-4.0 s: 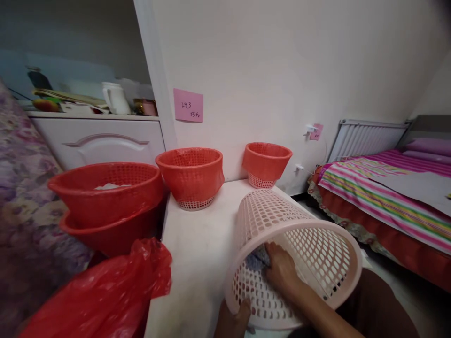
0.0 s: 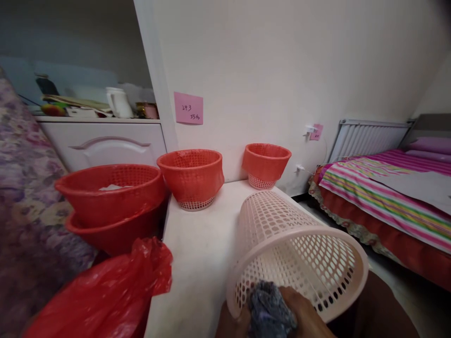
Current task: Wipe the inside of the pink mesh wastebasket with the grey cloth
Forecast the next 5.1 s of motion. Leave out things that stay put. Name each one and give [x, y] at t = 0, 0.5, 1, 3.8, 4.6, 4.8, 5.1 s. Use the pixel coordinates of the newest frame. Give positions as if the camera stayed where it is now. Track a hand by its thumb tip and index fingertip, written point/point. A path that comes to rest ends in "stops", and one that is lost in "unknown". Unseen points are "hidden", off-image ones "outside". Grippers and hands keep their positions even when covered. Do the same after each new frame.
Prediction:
pink mesh wastebasket: [289, 253] [274, 248] [279, 248] [267, 238] [271, 242] [272, 243] [274, 245]
grey cloth: [270, 310] [254, 225] [251, 244] [252, 277] [248, 229] [246, 229] [252, 272]
left hand: [253, 294]/[253, 282] [230, 284]/[228, 271] [237, 288]/[236, 278] [239, 282]/[238, 275] unknown
right hand: [289, 328]/[269, 295] [259, 223]/[253, 215] [257, 249]/[250, 236] [269, 290]/[254, 273] [248, 219]/[246, 215] [250, 227]/[247, 220] [268, 286]/[254, 270]

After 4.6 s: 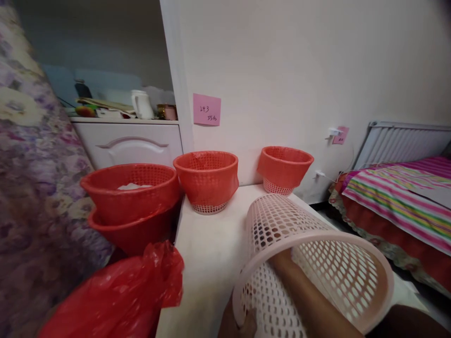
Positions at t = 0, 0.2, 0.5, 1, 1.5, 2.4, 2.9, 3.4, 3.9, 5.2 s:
pink mesh wastebasket: [294, 260] [295, 261] [297, 263] [303, 262] [311, 262] [300, 262] [296, 262] [306, 265] [306, 268] [311, 270]
grey cloth: [265, 239] [262, 238] [270, 291] [279, 231] [274, 246] [264, 233] [267, 291] [281, 237] [267, 240] [273, 266]
right hand: [265, 228]/[262, 223] [267, 237]/[264, 228] [290, 313]/[273, 289] [283, 236]/[276, 224] [284, 257]/[276, 244] [270, 224]/[263, 218] [281, 309]/[269, 290] [286, 247]/[278, 232] [269, 242]/[265, 233] [288, 282]/[276, 262]

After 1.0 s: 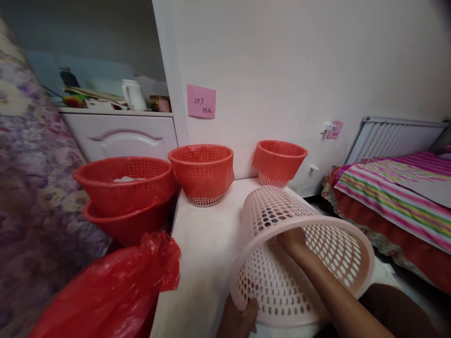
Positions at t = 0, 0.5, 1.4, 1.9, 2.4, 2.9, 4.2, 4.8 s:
pink mesh wastebasket: [293, 249] [300, 249] [290, 249] [286, 249] [295, 252] [296, 254] [300, 256] [302, 263]
grey cloth: [272, 222] [267, 235] [258, 224] [259, 275] [273, 226] [261, 230] [266, 253] [281, 262]
left hand: [258, 299]/[258, 304] [263, 300]/[267, 298] [244, 289]/[242, 273] [247, 287]/[243, 279] [253, 294]/[252, 286] [253, 296]/[254, 296] [259, 298]/[256, 285] [247, 290]/[243, 275]
right hand: [276, 226]/[269, 215] [276, 245]/[269, 234] [263, 215]/[257, 209] [271, 290]/[261, 275] [277, 236]/[271, 222] [262, 232]/[259, 224] [278, 267]/[269, 250] [290, 269]/[278, 251]

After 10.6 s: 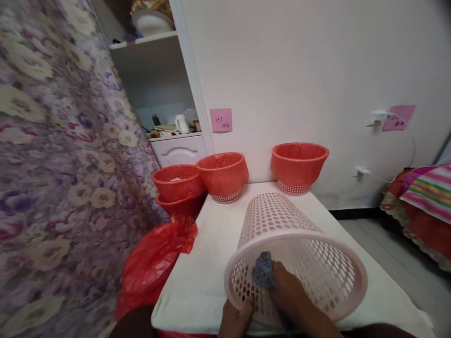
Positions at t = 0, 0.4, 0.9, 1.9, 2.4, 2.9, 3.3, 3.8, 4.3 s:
pink mesh wastebasket: [289, 255] [289, 255] [295, 259] hidden [293, 255] [305, 259] [305, 259] [303, 256] [314, 260]
grey cloth: [264, 271] [273, 289] [277, 257] [271, 235] [268, 266] [282, 237] [277, 241] [279, 310] [286, 237]
right hand: [276, 287]/[267, 262] [284, 308]/[263, 278] [287, 272]/[282, 247] [276, 226]/[271, 219] [273, 273]/[263, 261] [288, 244]/[281, 232] [275, 238]/[270, 231] [289, 310]/[282, 306] [295, 284]/[294, 251]

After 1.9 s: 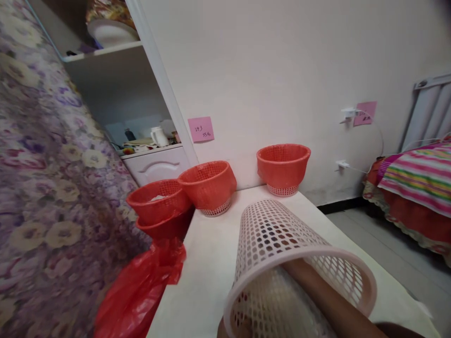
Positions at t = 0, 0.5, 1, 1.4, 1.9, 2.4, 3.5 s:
pink mesh wastebasket: hidden [291, 269] [304, 271] [304, 271] [302, 269] [313, 272] [295, 269]
grey cloth: [266, 248] [267, 285] [278, 249] [273, 253] outside [282, 248] [274, 245]
right hand: [270, 237]/[265, 229] [273, 293]/[261, 280] [284, 256]/[276, 243] [270, 251]/[264, 243] outside/[287, 336] [297, 303]/[292, 263] [278, 250]/[274, 238]

